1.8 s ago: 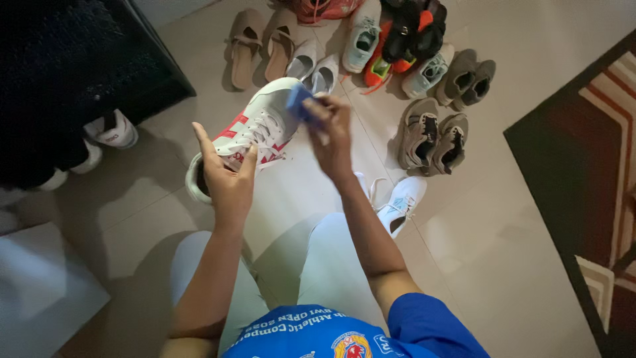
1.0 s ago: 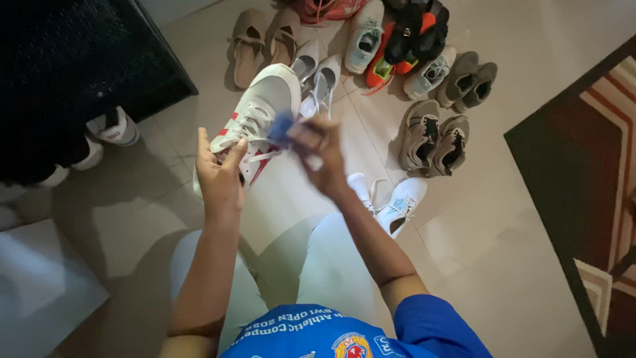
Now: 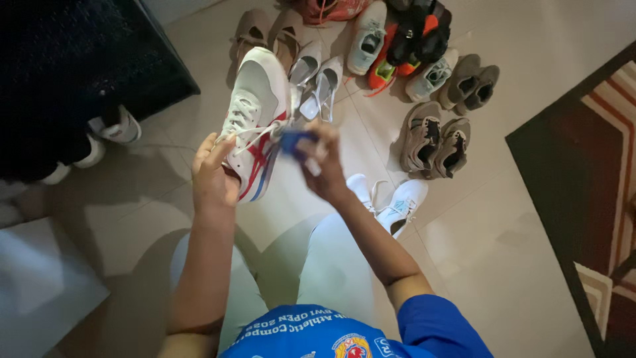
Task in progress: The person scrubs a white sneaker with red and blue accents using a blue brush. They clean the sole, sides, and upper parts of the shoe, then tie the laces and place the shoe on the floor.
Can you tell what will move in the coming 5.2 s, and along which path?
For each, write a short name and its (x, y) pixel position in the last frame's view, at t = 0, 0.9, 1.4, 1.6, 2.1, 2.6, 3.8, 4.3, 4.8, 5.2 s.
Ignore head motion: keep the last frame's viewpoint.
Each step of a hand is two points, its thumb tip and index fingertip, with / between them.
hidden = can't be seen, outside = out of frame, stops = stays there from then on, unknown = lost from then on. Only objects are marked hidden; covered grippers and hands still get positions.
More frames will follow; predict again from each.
white sneaker with red and blue stripes: (253, 123) (253, 124) (258, 127) (257, 128) (259, 129) (257, 127) (251, 131) (252, 130) (246, 133) (240, 134)
blue shoe brush: (295, 143) (302, 103) (309, 98) (307, 76) (318, 60) (323, 61) (287, 110) (298, 92) (325, 76) (301, 105)
left hand: (228, 138)/(225, 127) (227, 135)/(230, 126) (236, 141)/(222, 129) (234, 143)/(216, 129) (234, 143)/(217, 128) (235, 142)/(212, 128) (244, 146)/(206, 121) (249, 151)/(201, 122) (255, 149)/(193, 106) (264, 155)/(190, 101)
right hand: (299, 157)/(295, 144) (312, 123)/(307, 100) (317, 118)/(308, 97) (314, 101)/(310, 71) (317, 81)/(318, 55) (320, 83)/(318, 53) (293, 128)/(279, 109) (299, 110)/(290, 88) (322, 97)/(319, 69) (306, 129)/(292, 103)

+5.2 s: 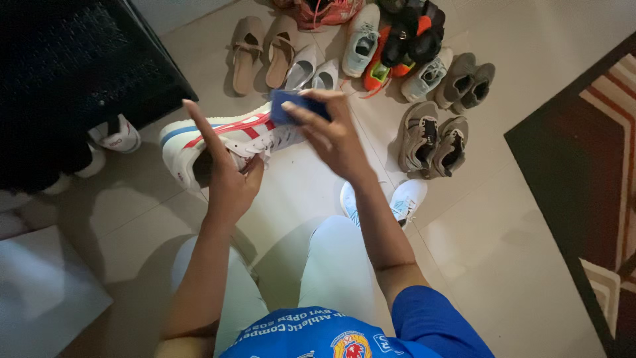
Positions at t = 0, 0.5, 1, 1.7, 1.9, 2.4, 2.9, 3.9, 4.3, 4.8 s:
white sneaker with red and blue stripes: (237, 137) (238, 140) (243, 158) (255, 179) (256, 177) (258, 177) (255, 175) (255, 175) (260, 176) (262, 177)
blue shoe brush: (296, 108) (296, 123) (283, 176) (284, 123) (283, 143) (283, 142) (291, 138) (279, 161) (286, 147) (286, 162)
left hand: (261, 158)/(187, 107) (268, 155)/(167, 108) (198, 144)/(187, 86) (210, 142)/(233, 114) (224, 127)/(240, 136) (224, 132)/(227, 87) (220, 135)/(224, 88) (224, 131)/(225, 87) (228, 131)/(230, 87) (231, 134)/(235, 88)
right hand: (302, 131)/(287, 106) (302, 143)/(293, 120) (296, 196)/(285, 178) (289, 144)/(286, 122) (292, 164)/(285, 143) (291, 158)/(284, 137) (298, 160)/(292, 137) (293, 177)/(281, 159) (295, 166)/(286, 143) (298, 180)/(287, 160)

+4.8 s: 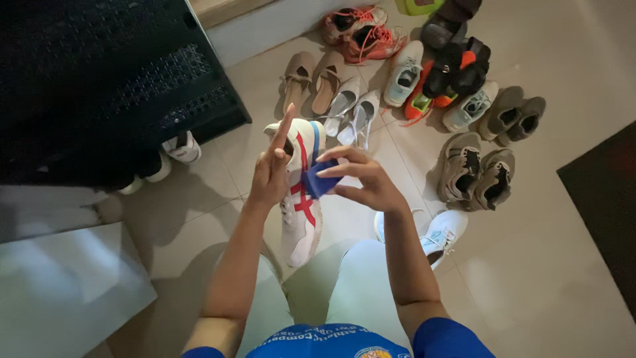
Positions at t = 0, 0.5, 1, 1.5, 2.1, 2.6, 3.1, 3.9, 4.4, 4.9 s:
white sneaker with red and blue stripes: (300, 190) (297, 190) (298, 191) (299, 189) (300, 189) (306, 176) (306, 164) (285, 150) (279, 149) (279, 149)
blue shoe brush: (323, 178) (316, 175) (317, 166) (322, 140) (345, 121) (344, 137) (348, 128) (313, 127) (329, 117) (334, 119)
left hand: (277, 149)/(284, 111) (274, 150)/(279, 110) (276, 151)/(283, 111) (283, 156)/(287, 114) (287, 158)/(288, 116) (324, 178)/(299, 120) (309, 159)/(278, 127) (302, 160)/(291, 142) (306, 162)/(294, 147) (310, 169)/(305, 153)
right hand: (333, 195)/(324, 176) (327, 191)/(318, 174) (327, 184)/(318, 162) (328, 158)/(321, 134) (348, 133)/(351, 109) (329, 150)/(334, 126) (334, 145)/(343, 115) (320, 145)/(317, 118) (328, 135)/(330, 107) (334, 133)/(333, 104)

